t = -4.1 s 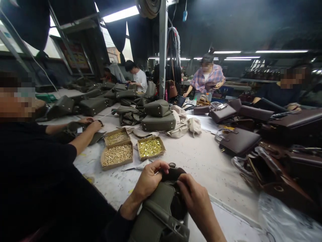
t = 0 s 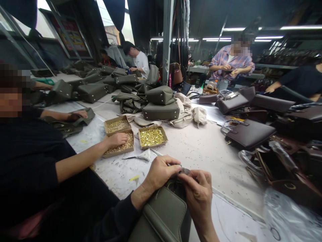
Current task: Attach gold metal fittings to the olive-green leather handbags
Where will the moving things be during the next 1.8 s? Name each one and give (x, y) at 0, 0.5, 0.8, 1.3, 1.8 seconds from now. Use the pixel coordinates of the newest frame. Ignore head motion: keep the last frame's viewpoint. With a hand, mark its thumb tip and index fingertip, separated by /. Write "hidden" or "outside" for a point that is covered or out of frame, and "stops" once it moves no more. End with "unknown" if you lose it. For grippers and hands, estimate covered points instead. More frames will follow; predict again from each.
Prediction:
right hand: (184, 177)/(179, 176) (185, 177)/(180, 176) (185, 176)/(180, 175) (182, 172)/(181, 173) (182, 171)/(184, 169)

